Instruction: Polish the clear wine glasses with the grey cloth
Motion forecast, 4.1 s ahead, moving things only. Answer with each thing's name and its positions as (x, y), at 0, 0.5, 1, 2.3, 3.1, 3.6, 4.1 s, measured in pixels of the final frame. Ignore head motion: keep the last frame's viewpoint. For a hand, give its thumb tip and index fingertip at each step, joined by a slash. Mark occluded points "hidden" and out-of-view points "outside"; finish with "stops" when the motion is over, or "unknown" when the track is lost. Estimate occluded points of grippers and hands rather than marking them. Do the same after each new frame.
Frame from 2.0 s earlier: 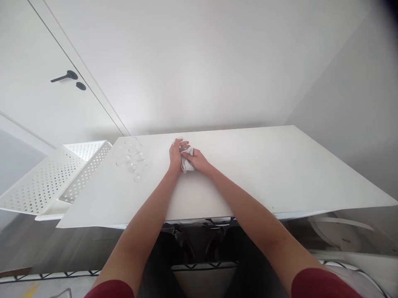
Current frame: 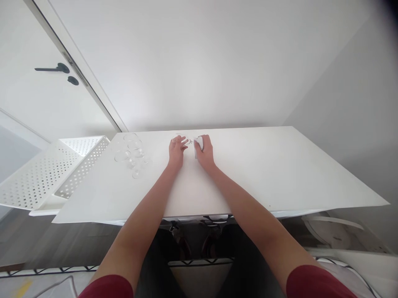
grey cloth: (199, 145) (199, 146) (190, 157) (193, 152) (197, 144) (199, 144) (198, 149)
left hand: (180, 135)/(182, 137) (182, 137)/(185, 136) (182, 136)/(187, 138) (187, 137)/(190, 137) (192, 140)/(181, 136) (194, 143)/(184, 139) (193, 152)/(183, 145)
right hand: (197, 140)/(198, 142) (206, 135)/(199, 139) (186, 150)/(183, 151) (191, 142)/(190, 146) (196, 139)/(196, 138) (197, 140)/(197, 137) (191, 149)/(192, 145)

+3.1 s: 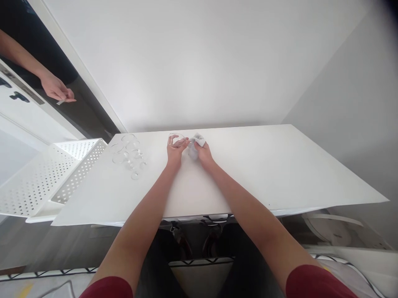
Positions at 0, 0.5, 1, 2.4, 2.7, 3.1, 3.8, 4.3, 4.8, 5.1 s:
grey cloth: (196, 146) (198, 145) (197, 151) (190, 153) (192, 150) (188, 159) (194, 161) (202, 166) (201, 166) (198, 165)
clear wine glass: (179, 141) (182, 144) (183, 145) (172, 148) (176, 148) (176, 148) (181, 153) (185, 155) stops
left hand: (190, 141)/(179, 138) (192, 144)/(182, 140) (192, 153)/(182, 147) (182, 147)/(174, 145) (185, 148)/(175, 143) (182, 150)/(178, 145) (188, 151)/(183, 149) (191, 162)/(188, 156) (194, 162)/(189, 154) (193, 159)/(186, 152)
right hand: (194, 140)/(195, 139) (195, 141)/(195, 138) (190, 150)/(191, 146) (194, 141)/(189, 143) (188, 149)/(190, 146) (190, 146)/(190, 151) (193, 148)/(195, 151) (195, 153)/(195, 156) (195, 155)/(198, 154) (192, 156)/(196, 156)

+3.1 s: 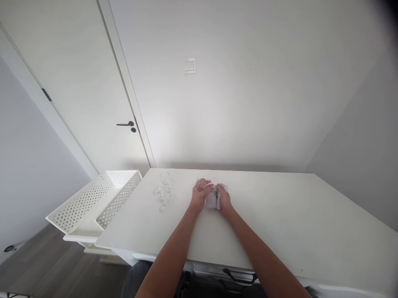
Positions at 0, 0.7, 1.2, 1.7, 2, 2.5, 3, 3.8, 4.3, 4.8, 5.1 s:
grey cloth: (214, 197) (219, 199) (227, 206) (227, 206) (223, 205) (230, 206) (233, 203) (217, 203) (215, 204) (216, 210) (212, 202)
clear wine glass: (204, 185) (208, 190) (212, 192) (213, 193) (211, 193) (213, 194) (215, 194) (205, 191) stops
left hand: (211, 188)/(206, 183) (215, 189)/(211, 187) (219, 200)/(216, 194) (221, 200)/(216, 193) (221, 198)/(213, 190) (211, 190)/(208, 188) (213, 189)/(210, 188) (208, 188)/(205, 180) (207, 188)/(206, 182) (204, 186)/(211, 184) (208, 188)/(209, 182)
right hand: (216, 185)/(216, 189) (219, 186)/(220, 190) (221, 192)/(221, 194) (221, 194)/(223, 194) (218, 195)/(221, 195) (227, 193)/(231, 194) (229, 194)/(234, 193) (217, 197)/(219, 199) (218, 196)/(218, 200) (212, 196)/(208, 202) (209, 199)/(210, 199)

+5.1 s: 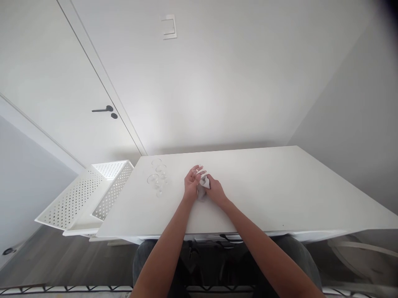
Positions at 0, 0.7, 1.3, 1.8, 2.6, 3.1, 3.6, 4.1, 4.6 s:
grey cloth: (203, 185) (203, 191) (205, 191) (209, 182) (206, 178) (216, 172) (218, 179) (217, 172) (209, 179)
clear wine glass: (197, 175) (197, 175) (198, 177) (192, 173) (203, 172) (213, 177) (212, 179) (211, 173) (208, 179)
left hand: (199, 174)/(199, 167) (191, 170)/(198, 168) (195, 172)/(198, 167) (192, 173)/(188, 165) (204, 176)/(209, 177) (211, 180)/(216, 179) (213, 185)/(210, 175) (210, 180)/(211, 176) (211, 183)/(208, 188)
right hand: (200, 183)/(201, 182) (209, 180)/(206, 182) (203, 182)/(204, 184) (216, 172)/(216, 176) (202, 176)/(198, 172) (220, 154)/(217, 163) (221, 184)/(210, 170) (222, 164)/(216, 166) (204, 178)/(207, 181)

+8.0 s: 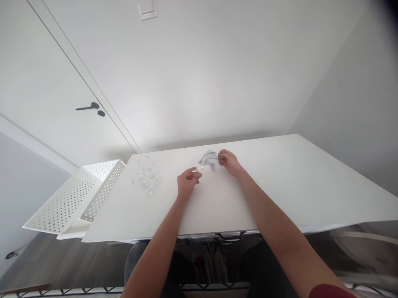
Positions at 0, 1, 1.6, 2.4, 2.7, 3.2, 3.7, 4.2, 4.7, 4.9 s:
grey cloth: (210, 161) (206, 158) (196, 156) (193, 170) (197, 174) (195, 178) (201, 168) (206, 171) (199, 181) (205, 179)
clear wine glass: (205, 166) (197, 164) (196, 163) (189, 168) (191, 165) (187, 171) (188, 169) (194, 170) (188, 168) (188, 168)
left hand: (201, 174)/(198, 169) (197, 170)/(193, 168) (200, 175)/(194, 175) (192, 168)/(188, 166) (186, 168)/(191, 164) (182, 167)/(185, 163) (196, 172)/(186, 162) (198, 173)/(188, 160) (194, 170)/(181, 158) (194, 169)/(182, 159)
right hand: (219, 154)/(222, 155) (209, 159)/(216, 163) (199, 174)/(192, 175) (194, 166)/(194, 170) (194, 175)/(193, 172) (192, 176)/(193, 173) (204, 160)/(202, 161) (209, 167)/(204, 166) (199, 183)/(192, 183) (198, 182)/(190, 181)

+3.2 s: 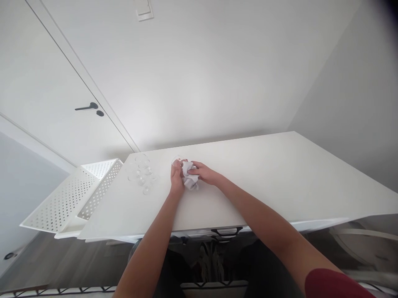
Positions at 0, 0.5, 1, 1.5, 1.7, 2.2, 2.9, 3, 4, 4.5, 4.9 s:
grey cloth: (190, 175) (196, 165) (201, 168) (195, 178) (201, 176) (215, 172) (233, 166) (234, 166) (236, 168) (205, 166) (193, 168)
clear wine glass: (180, 166) (182, 165) (188, 165) (183, 164) (183, 164) (235, 148) (238, 149) stops
clear wine glass: (145, 170) (145, 170) (145, 170) (145, 170) (145, 170) (145, 170) (145, 170) (145, 170) (158, 167) (180, 163) (182, 164)
left hand: (178, 163)/(181, 160) (190, 168)/(181, 159) (192, 169)/(183, 156) (190, 166)/(177, 155) (189, 165)/(178, 155) (181, 163)/(181, 163) (151, 169)/(164, 167) (148, 171)/(163, 167) (156, 169)/(158, 163) (174, 161)/(182, 159) (181, 161)/(186, 159)
right hand: (187, 172)/(188, 170) (200, 156)/(197, 158) (204, 163)/(200, 163) (195, 179)/(188, 180) (194, 179)/(187, 178) (235, 165)/(229, 157) (238, 166)/(231, 164) (237, 166)/(231, 164) (239, 170)/(234, 169) (210, 160)/(215, 165) (194, 171)/(196, 164)

